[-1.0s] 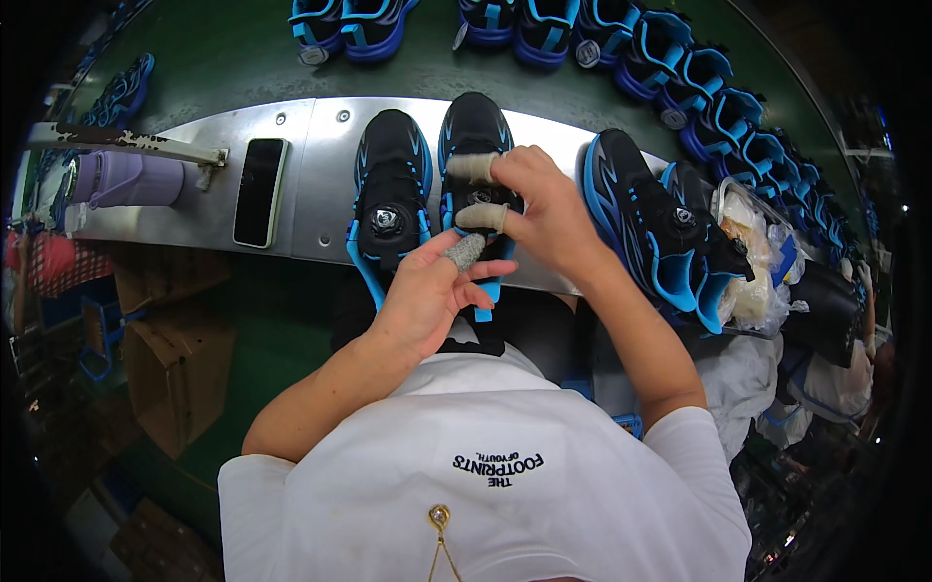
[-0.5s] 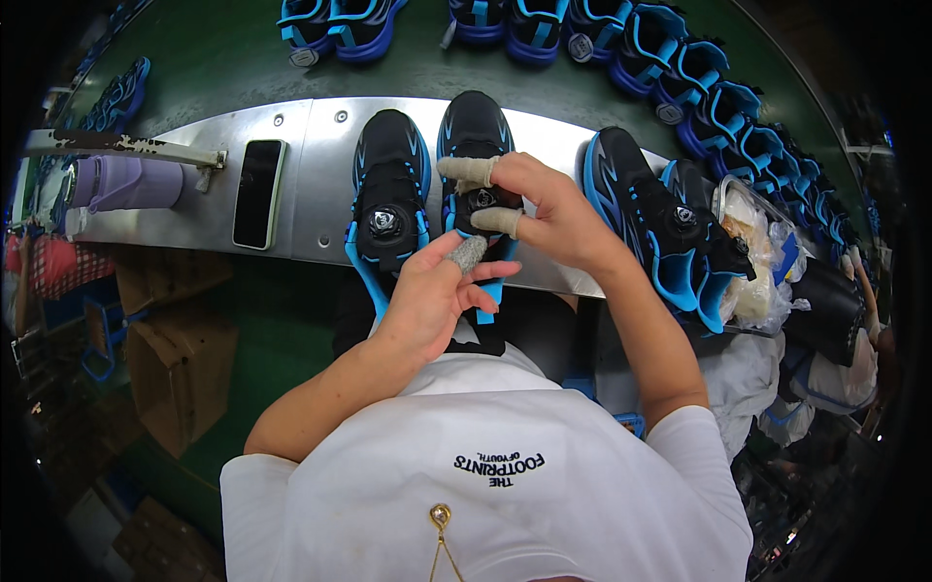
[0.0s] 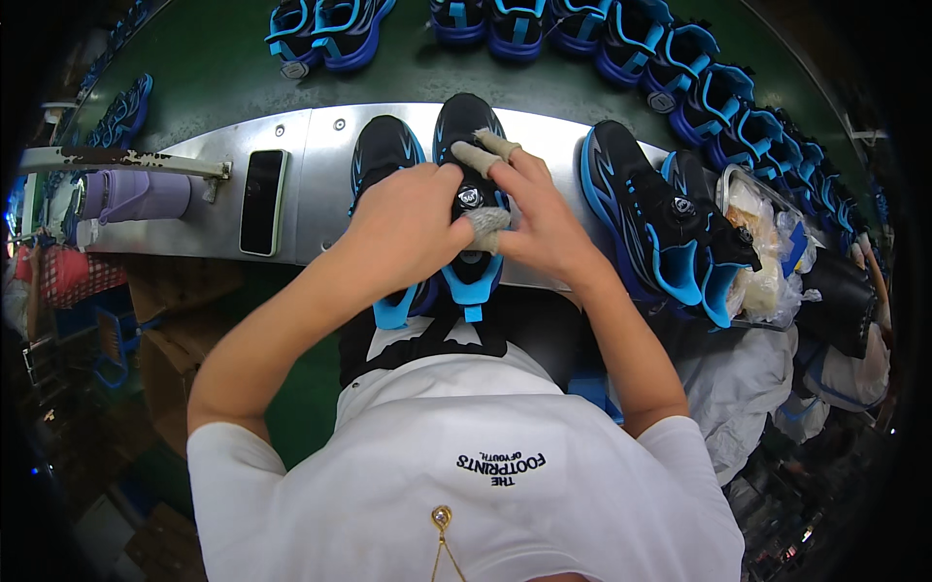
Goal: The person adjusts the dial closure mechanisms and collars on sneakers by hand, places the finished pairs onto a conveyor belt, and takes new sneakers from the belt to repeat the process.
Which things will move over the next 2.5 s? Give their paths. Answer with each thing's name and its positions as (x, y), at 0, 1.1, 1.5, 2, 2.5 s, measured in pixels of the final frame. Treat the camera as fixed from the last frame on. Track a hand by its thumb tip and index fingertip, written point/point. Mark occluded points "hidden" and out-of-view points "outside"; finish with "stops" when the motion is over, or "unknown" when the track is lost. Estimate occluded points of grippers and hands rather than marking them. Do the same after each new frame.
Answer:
left hand: (458, 214)/(447, 193) (439, 212)/(486, 190) (392, 224)/(390, 192) (395, 245)/(394, 194) (402, 250)/(400, 201)
right hand: (466, 240)/(466, 150) (469, 204)/(465, 150) (464, 220)/(455, 178) (470, 180)/(458, 151) (469, 172)/(456, 148)

